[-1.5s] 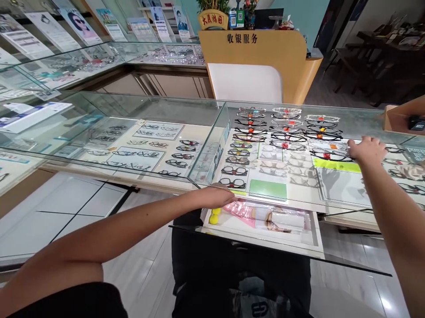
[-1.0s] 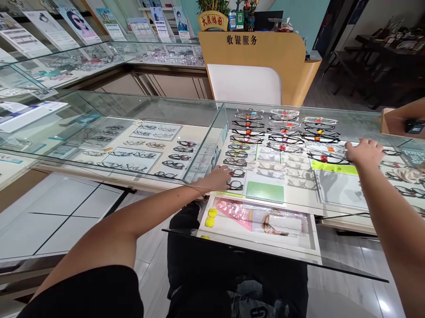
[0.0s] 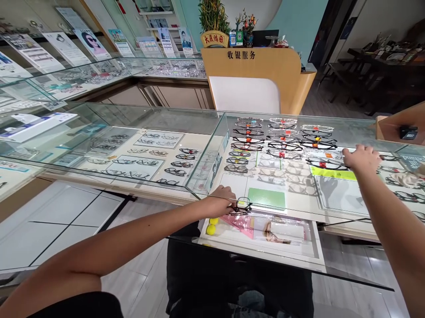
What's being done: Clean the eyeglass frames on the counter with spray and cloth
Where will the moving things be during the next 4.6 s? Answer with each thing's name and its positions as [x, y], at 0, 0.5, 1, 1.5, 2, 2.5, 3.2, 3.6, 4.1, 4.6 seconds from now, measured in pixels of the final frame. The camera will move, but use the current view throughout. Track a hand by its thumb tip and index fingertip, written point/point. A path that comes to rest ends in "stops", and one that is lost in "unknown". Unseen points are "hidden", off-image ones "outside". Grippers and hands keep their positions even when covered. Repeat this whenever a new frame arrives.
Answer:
black eyeglasses with red tag: [239, 210] [232, 223] [208, 146] [213, 143] [212, 140] [213, 142] [216, 142] [215, 141] [211, 142] [211, 142]
black eyeglasses with red tag: [241, 203] [240, 210] [211, 136] [215, 133] [216, 130] [217, 131] [218, 135] [218, 135] [217, 136] [214, 135]
left hand: [232, 210]/[232, 210] [226, 218]/[225, 220] [204, 142]/[207, 145] [208, 142]/[212, 136] [210, 141]/[212, 134] [209, 142]/[216, 130] [209, 143]/[221, 130] [212, 141]/[214, 133] [210, 141]/[211, 142] [245, 190]/[232, 196]

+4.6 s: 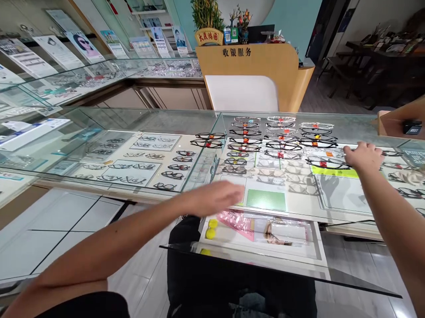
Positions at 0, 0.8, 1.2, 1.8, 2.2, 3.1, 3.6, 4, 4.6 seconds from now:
dark thin-rimmed eyeglasses: [234, 170] [234, 170] [238, 170] [241, 172] [241, 233] [212, 130] [215, 131] [211, 129] [211, 129]
dark eyeglasses with yellow tag: [235, 162] [235, 162] [238, 162] [239, 163] [245, 219] [213, 122] stops
left hand: [241, 196]/[228, 203] [234, 174]/[240, 164] [234, 172]/[240, 163] [235, 173]/[240, 166] [232, 228]/[244, 224] [206, 127]/[212, 127] [210, 127]/[212, 128] [209, 128]/[209, 127] [211, 129]/[213, 125]

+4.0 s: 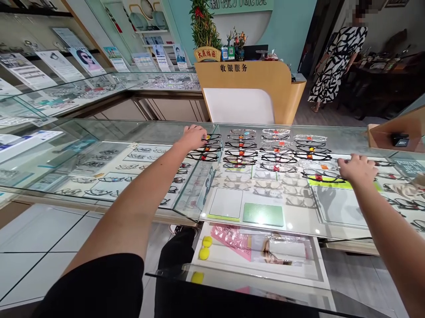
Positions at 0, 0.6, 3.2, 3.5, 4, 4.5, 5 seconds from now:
clear and dark eyeglasses bunch: hidden hidden [232, 173] [239, 184] [258, 213] [260, 275] [215, 126]

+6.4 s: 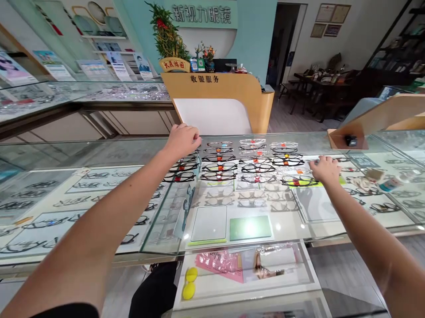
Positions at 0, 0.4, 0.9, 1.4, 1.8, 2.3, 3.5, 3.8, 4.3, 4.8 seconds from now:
black round eyeglasses: [299, 182] [299, 182] [299, 182] [299, 182] [299, 182] [298, 181] [272, 173] [257, 170] stops
beige cleaning cloth: [365, 182] [365, 182] [367, 180] [369, 178] [272, 182] [250, 192] [242, 205] stops
left hand: [199, 139]/[197, 141] [274, 198]/[267, 203] [263, 185]/[249, 191] [260, 184]/[246, 190] [263, 181]/[265, 171] [262, 200]/[252, 200] [260, 177]/[257, 179] [256, 175]/[254, 170] [255, 176]/[254, 171] [259, 180]/[255, 175]
right hand: [311, 159]/[320, 158] [315, 162]/[320, 160] [370, 161]/[373, 150] [354, 168]/[353, 168] [274, 162]/[268, 164] [309, 170]/[303, 174] [283, 173]/[271, 178] [263, 185]/[254, 177] [261, 184]/[252, 178] [259, 179]/[262, 175]

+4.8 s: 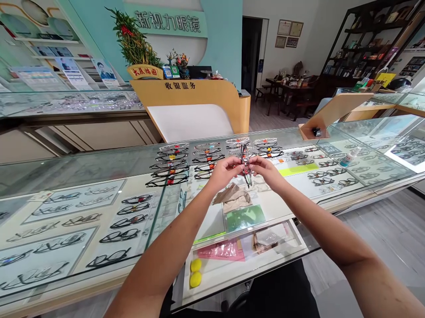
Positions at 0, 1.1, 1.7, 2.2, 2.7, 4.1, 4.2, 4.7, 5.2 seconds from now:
black round eyeglasses: [245, 165] [271, 159] outside outside [348, 148] [231, 180] [231, 177] [241, 164] [253, 154]
small spray bottle with blue liquid: [348, 158] [348, 158] [348, 158] [345, 150] [255, 167] [208, 180] [209, 180] [206, 180] [110, 191]
left hand: [247, 167]/[244, 166] [260, 177]/[261, 171] [331, 158]/[321, 145] [350, 157]/[347, 155] [250, 141]/[250, 164] [219, 171]/[215, 180] [219, 171]/[217, 180] [219, 172]/[216, 177] [128, 180]/[117, 175]
right hand: [247, 167]/[250, 164] [275, 160]/[266, 158] outside/[421, 163] outside [338, 149]/[331, 152] [230, 180]/[232, 183] [234, 175]/[236, 178] [244, 163]/[247, 165] [255, 154]/[259, 156]

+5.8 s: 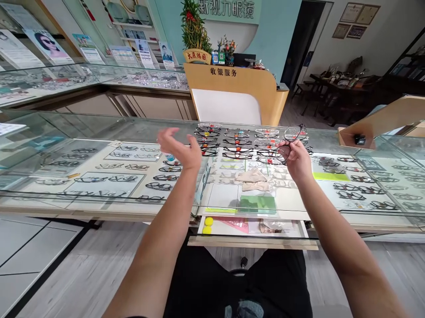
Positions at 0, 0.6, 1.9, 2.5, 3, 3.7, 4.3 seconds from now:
black round eyeglasses: [288, 144] [280, 148] [262, 162] [266, 159] [267, 159] [266, 161] [255, 136]
beige cleaning cloth: [254, 180] [251, 168] [247, 165] [255, 177] [258, 181] [256, 179] [247, 159]
left hand: [190, 139]/[180, 131] [254, 162]/[253, 166] [253, 159]/[249, 166] [268, 166]/[259, 168] [272, 178]/[266, 175] [265, 167]/[255, 175] [263, 153]/[255, 151]
right hand: [289, 143]/[294, 148] [281, 147]/[284, 152] [260, 164]/[263, 166] [268, 160]/[269, 163] [270, 159]/[269, 163] [271, 165]/[270, 166] unknown

